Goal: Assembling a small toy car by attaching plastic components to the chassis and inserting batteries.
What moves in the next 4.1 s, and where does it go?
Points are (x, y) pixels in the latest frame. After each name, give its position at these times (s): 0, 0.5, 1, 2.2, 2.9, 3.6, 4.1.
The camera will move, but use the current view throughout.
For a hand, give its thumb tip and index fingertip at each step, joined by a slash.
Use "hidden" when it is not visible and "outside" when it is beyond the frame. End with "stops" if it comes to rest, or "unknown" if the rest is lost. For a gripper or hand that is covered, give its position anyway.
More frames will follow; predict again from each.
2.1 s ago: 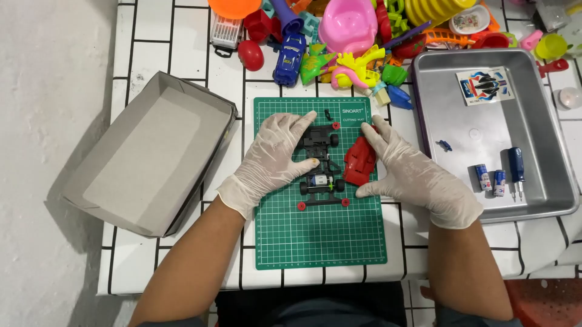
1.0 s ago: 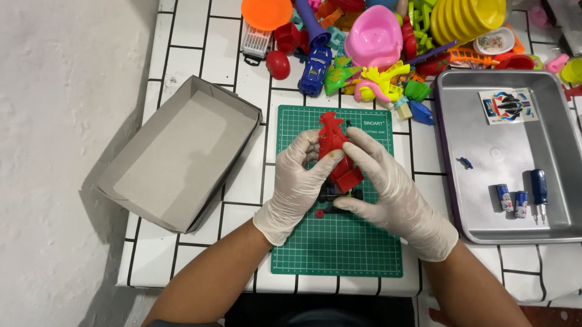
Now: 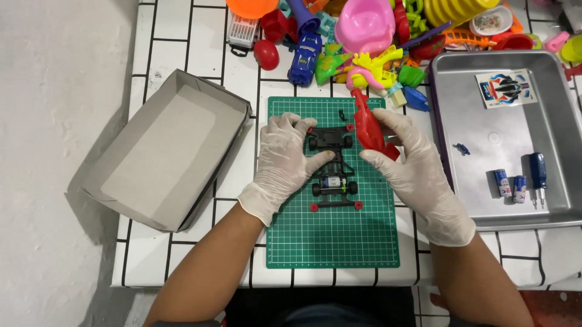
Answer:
red toy car body shell: (370, 129) (374, 124) (370, 125) (392, 113) (357, 136) (331, 154) (330, 153)
black toy car chassis with wheels: (333, 167) (330, 161) (323, 148) (308, 138) (315, 145) (310, 148) (312, 149)
left hand: (331, 160)/(314, 127) (325, 147)/(310, 124) (319, 135)/(300, 114) (300, 115)/(307, 107) (305, 124)/(332, 122) (311, 143)/(328, 121) (313, 147)/(327, 121)
right hand: (359, 157)/(375, 108) (360, 152)/(381, 105) (355, 154)/(376, 106) (379, 138)/(401, 98) (350, 163)/(362, 117) (323, 179)/(336, 136) (323, 178)/(338, 135)

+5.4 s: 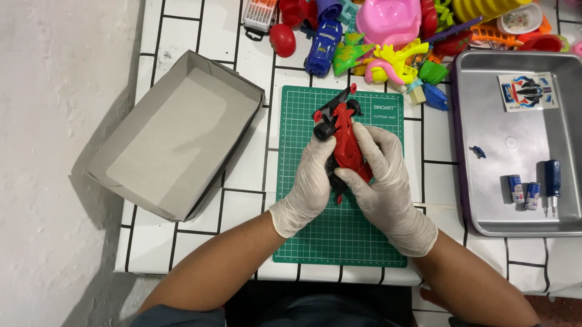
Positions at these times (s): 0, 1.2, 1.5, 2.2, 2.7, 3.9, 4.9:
red toy car body shell: (346, 144) (334, 131) (333, 130) (329, 123) (322, 117) (331, 123) (312, 116)
black toy car chassis with wheels: (335, 142) (328, 136) (328, 135) (326, 129) (319, 124) (319, 118) (310, 121)
small black plastic clip: (360, 111) (360, 111) (360, 111) (360, 111) (360, 111) (367, 127) hidden
left hand: (337, 134)/(348, 117) (329, 117)/(337, 112) (338, 119)/(339, 111) (346, 126)/(329, 113) (343, 115)/(323, 105) (355, 140)/(328, 95) (317, 103)/(309, 101)
right hand: (336, 169)/(359, 120) (353, 160)/(354, 139) (350, 157)/(350, 138) (346, 156)/(344, 137) (370, 120)/(372, 102) (365, 133)/(369, 122) (336, 155)/(331, 157)

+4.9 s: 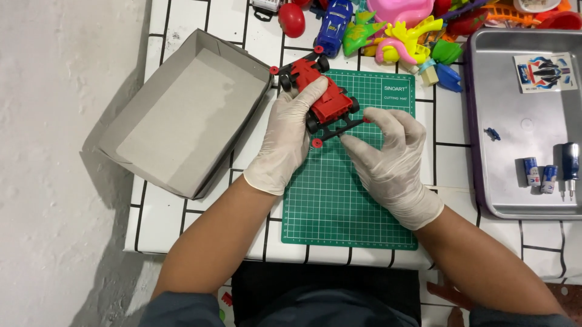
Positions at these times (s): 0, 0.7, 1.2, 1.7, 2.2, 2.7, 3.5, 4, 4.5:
red toy car body shell: (322, 94) (326, 100) (331, 105) (333, 107) (333, 107) (335, 105) (339, 104) (358, 94) (340, 92)
black toy car chassis with wheels: (320, 98) (323, 105) (327, 109) (330, 111) (329, 111) (332, 109) (336, 108) (353, 98) (337, 97)
small black plastic clip: hidden (343, 131) (342, 135) (346, 137) (344, 131) (349, 134) (351, 133) (367, 125) (354, 124)
left hand: (328, 78)/(319, 79) (330, 84)/(325, 87) (337, 89)/(329, 93) (342, 91)/(337, 93) (341, 89)/(336, 93) (346, 91)/(335, 94) (350, 91)/(339, 91) (370, 81)/(355, 79) (352, 79)/(337, 78)
right hand: (347, 132)/(342, 133) (344, 138)/(342, 141) (347, 136)/(345, 135) (348, 138)/(356, 138) (347, 131)/(346, 131) (349, 132)/(342, 139) (357, 126)/(345, 132) (374, 115)/(365, 117) (352, 120)/(346, 126)

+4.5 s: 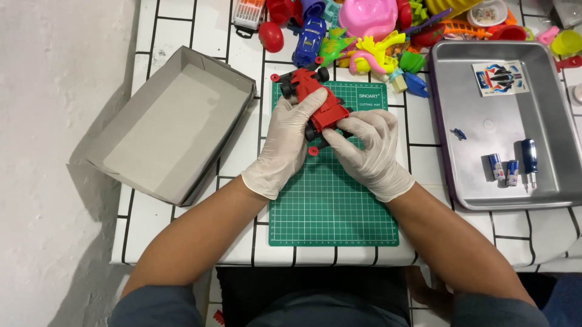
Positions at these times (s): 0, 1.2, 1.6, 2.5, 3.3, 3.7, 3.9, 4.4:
red toy car body shell: (319, 100) (297, 81) (307, 88) (343, 134) (345, 138) stops
black toy car chassis with wheels: (316, 104) (297, 86) (306, 92) (337, 124) (337, 130) stops
tiny silver screw: hidden hidden (335, 117) (377, 93) stops
left hand: (328, 88)/(316, 87) (302, 80)/(297, 71) (315, 89)/(307, 74) (357, 144)/(350, 106) (359, 149)/(351, 112) stops
right hand: (331, 126)/(325, 131) (295, 152)/(289, 146) (333, 123)/(336, 118) (381, 90)/(384, 93) (382, 90)/(385, 93) (381, 92)/(386, 95) (380, 93)/(386, 92) (387, 90)/(384, 92)

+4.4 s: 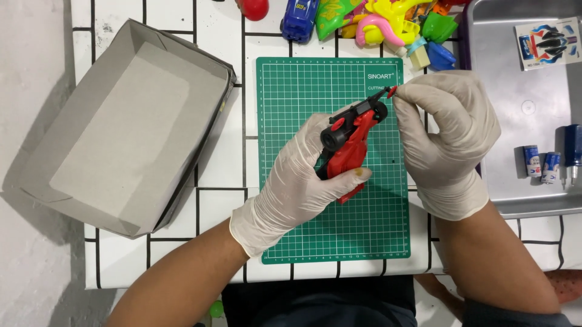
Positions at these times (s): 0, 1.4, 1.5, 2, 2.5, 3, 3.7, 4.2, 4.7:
red toy car body shell: (349, 154) (349, 155) (349, 155) (254, 73) (252, 75) (257, 79) (274, 90) (281, 95) (281, 94)
black toy car chassis with wheels: (338, 145) (338, 146) (338, 146) (252, 80) (250, 81) (254, 84) (267, 93) (274, 98) (273, 98)
tiny silver screw: hidden hidden hidden hidden (284, 156) (346, 118) (337, 127) stops
left hand: (368, 171)/(355, 114) (367, 172)/(355, 123) (366, 172)/(355, 125) (265, 80)/(260, 55) (259, 78)/(259, 54) (271, 82)/(265, 59) (297, 104)/(267, 59) (307, 109)/(273, 63) (307, 111)/(265, 62)
right hand: (407, 85)/(404, 90) (410, 88)/(404, 94) (409, 89)/(405, 91) (319, 147)/(316, 135) (286, 159)/(285, 158) (346, 117)/(351, 116) (337, 125)/(341, 123) (336, 122)/(340, 121) (334, 122)/(339, 119)

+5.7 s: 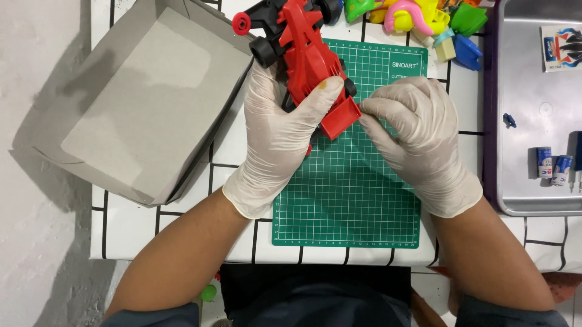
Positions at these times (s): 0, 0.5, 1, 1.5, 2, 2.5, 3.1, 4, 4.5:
red toy car body shell: (313, 64) (310, 62) (281, 50) (286, 46) (287, 43) (308, 51) stops
black toy car chassis with wheels: (305, 66) (303, 65) (277, 56) (282, 52) (284, 49) (302, 57) stops
tiny silver screw: (361, 110) (360, 109) (346, 86) (352, 78) (369, 58) (374, 51) stops
tiny silver screw: hidden hidden hidden (303, 140) (350, 122) (351, 121) (348, 122) (344, 121) (343, 120)
left hand: (336, 79)/(313, 35) (334, 79)/(311, 33) (293, 49)/(274, 22) (294, 49)/(274, 15) (298, 51)/(289, 27) (314, 65)/(303, 35) (320, 70)/(311, 42) (321, 74)/(304, 39) (321, 72)/(304, 37)
right hand: (362, 107)/(368, 102) (361, 107)/(366, 103) (309, 151)/(309, 140) (304, 144)/(311, 139) (351, 117)/(354, 118) (356, 117)/(357, 115) (350, 118)/(352, 115) (346, 116)/(350, 115) (345, 122)/(350, 111)

